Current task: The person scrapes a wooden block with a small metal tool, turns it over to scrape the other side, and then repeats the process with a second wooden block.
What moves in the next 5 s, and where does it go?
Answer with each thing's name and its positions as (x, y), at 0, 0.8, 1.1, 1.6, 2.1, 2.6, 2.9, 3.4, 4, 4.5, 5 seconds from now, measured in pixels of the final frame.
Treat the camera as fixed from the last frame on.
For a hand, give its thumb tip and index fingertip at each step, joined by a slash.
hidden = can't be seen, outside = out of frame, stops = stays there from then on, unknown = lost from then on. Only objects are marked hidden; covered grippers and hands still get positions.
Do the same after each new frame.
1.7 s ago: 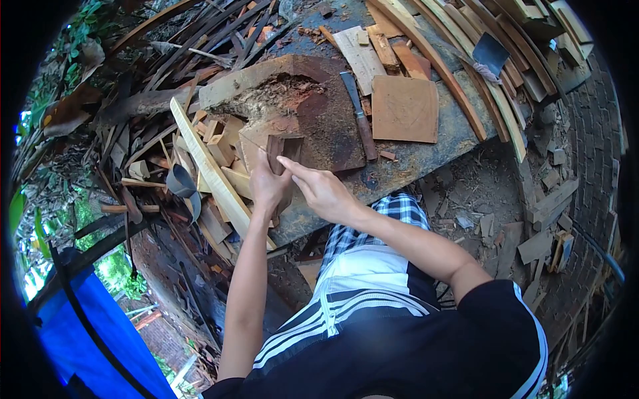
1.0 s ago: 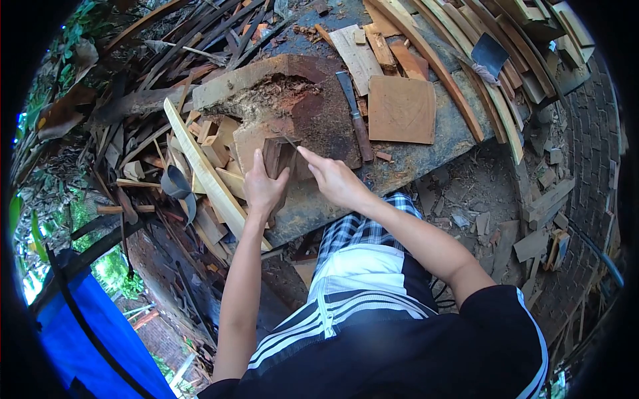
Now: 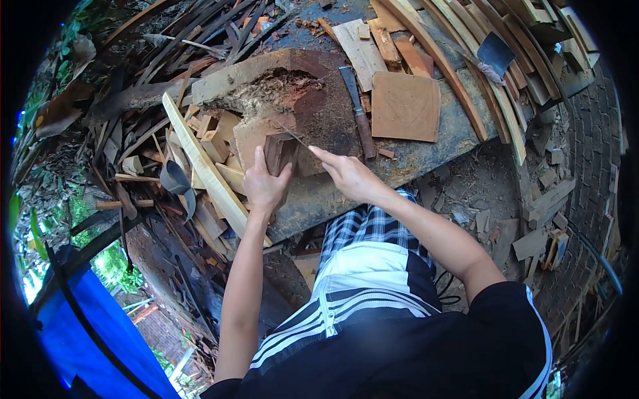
dark brown wooden block: (280, 158) (274, 159) (281, 156) (281, 157) (282, 156) (281, 156) (281, 156) (281, 156) (281, 156) (282, 186) (384, 227)
thin metal file: (294, 136) (284, 135) (278, 120) (286, 136) (280, 118) (289, 137) (284, 122) (290, 136) (292, 139) (312, 155) (437, 259)
left hand: (289, 165)/(259, 146) (283, 160)/(251, 143) (289, 164)/(260, 144) (289, 165)/(260, 145) (289, 165)/(260, 144) (290, 164)/(261, 144) (289, 163)/(260, 143) (289, 163)/(259, 142) (290, 163)/(259, 142) (295, 169)/(285, 135) (392, 235)/(409, 196)
right hand: (325, 164)/(314, 145) (309, 157)/(299, 142) (313, 152)/(303, 137) (316, 164)/(304, 143) (314, 153)/(307, 138) (316, 165)/(306, 145) (314, 157)/(307, 140) (316, 163)/(306, 142) (313, 162)/(305, 142) (325, 189)/(319, 170) (398, 279)/(421, 269)

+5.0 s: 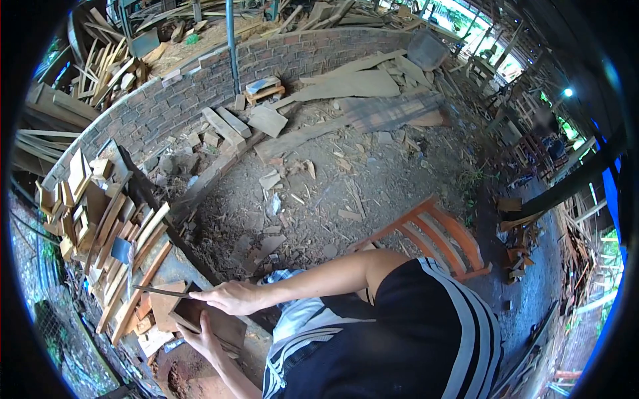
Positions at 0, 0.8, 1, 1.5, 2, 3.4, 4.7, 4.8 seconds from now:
dark brown wooden block: (205, 319) outside (213, 398) (218, 398) (216, 397) stops
thin metal file: (165, 292) (198, 398) (194, 396) outside (196, 394) (190, 396) (192, 392) (191, 390)
left hand: (202, 314)/(176, 311) (224, 396)/outside (217, 393)/outside (217, 391)/outside (216, 391)/outside (216, 391)/outside stops
right hand: (211, 302)/(191, 291) (208, 384)/(202, 387) (200, 383)/(197, 387) (196, 380)/(195, 386) (198, 380)/(198, 386) (194, 381)/(193, 387) stops

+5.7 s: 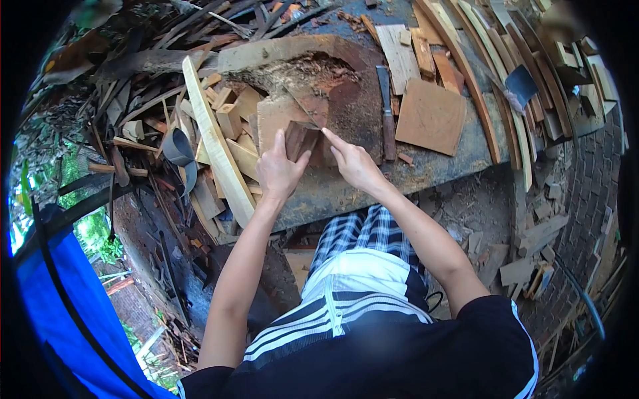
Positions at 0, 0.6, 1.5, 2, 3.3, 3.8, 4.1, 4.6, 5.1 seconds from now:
dark brown wooden block: (300, 143) (298, 136) (293, 135) (301, 127) (307, 133) (307, 132) (309, 135) (310, 142) (295, 163)
thin metal file: (303, 108) (313, 120) (294, 115) (318, 116) (321, 126) (322, 118) (322, 113) (323, 133) (314, 115)
left hand: (306, 153)/(281, 132) (310, 159)/(286, 106) (293, 148)/(290, 122) (310, 134)/(294, 122) (316, 140)/(300, 125) (316, 134)/(301, 122) (316, 138)/(303, 123) (317, 148)/(307, 129) (323, 175)/(319, 144)
right hand: (334, 150)/(327, 132) (338, 156)/(331, 151) (331, 153)/(322, 131) (334, 145)/(328, 126) (343, 157)/(331, 133) (338, 144)/(330, 124) (340, 144)/(331, 121) (343, 164)/(333, 142) (348, 153)/(339, 133)

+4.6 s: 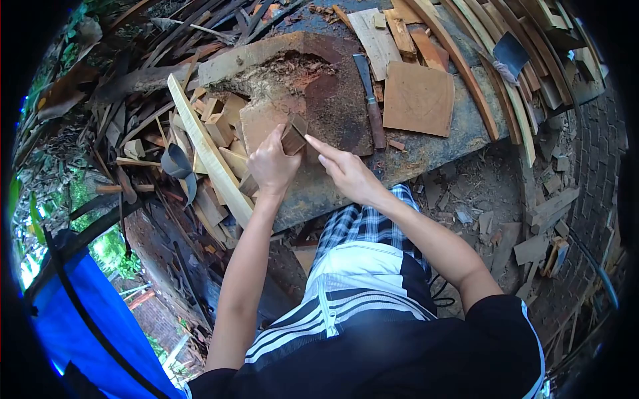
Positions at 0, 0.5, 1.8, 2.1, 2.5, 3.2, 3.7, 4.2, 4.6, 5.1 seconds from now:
dark brown wooden block: (290, 140) (279, 161) (279, 152) (277, 152) (276, 153) (274, 152) (274, 153) (277, 151) (276, 147) (271, 133)
thin metal file: (298, 130) (290, 112) (295, 115) (291, 116) (288, 115) (275, 106) (282, 115) (277, 106) (298, 100) (291, 110)
left hand: (297, 144)/(284, 128) (309, 169)/(299, 140) (287, 130)/(280, 131) (286, 129)/(280, 131) (287, 129)/(281, 131) (287, 131)/(280, 131) (287, 132)/(281, 130) (288, 133)/(282, 131) (289, 125)/(283, 122) (258, 133)/(234, 134)
right hand: (321, 158)/(309, 136) (329, 145)/(318, 126) (332, 145)/(319, 127) (328, 142)/(315, 125) (323, 139)/(311, 124) (316, 130)/(303, 115) (318, 137)/(305, 122) (315, 129)/(304, 115) (316, 131)/(310, 112) (320, 144)/(312, 125)

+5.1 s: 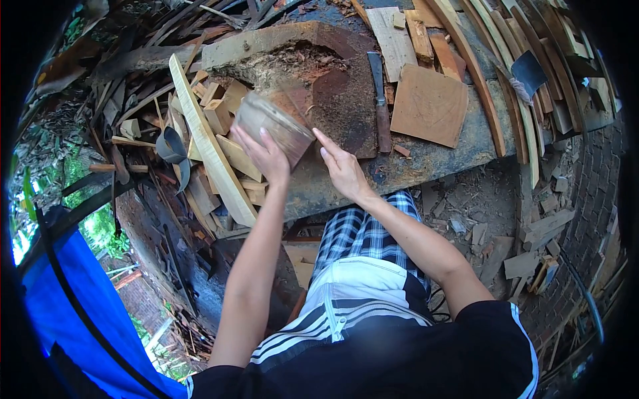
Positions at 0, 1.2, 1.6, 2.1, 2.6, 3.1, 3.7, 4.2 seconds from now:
thin metal file: (297, 108) (299, 135) (297, 138) (298, 127) (299, 142) (300, 130) (335, 121) (343, 117)
left hand: (258, 129)/(233, 128) (287, 111)/(249, 95) (280, 111)/(259, 91) unknown
right hand: (324, 147)/(318, 126) (311, 177)/(314, 157) (311, 176)/(312, 156) (313, 163)/(315, 145) (311, 180)/(312, 162) (311, 168)/(314, 148) (330, 174)/(334, 154) (340, 174)/(343, 155)

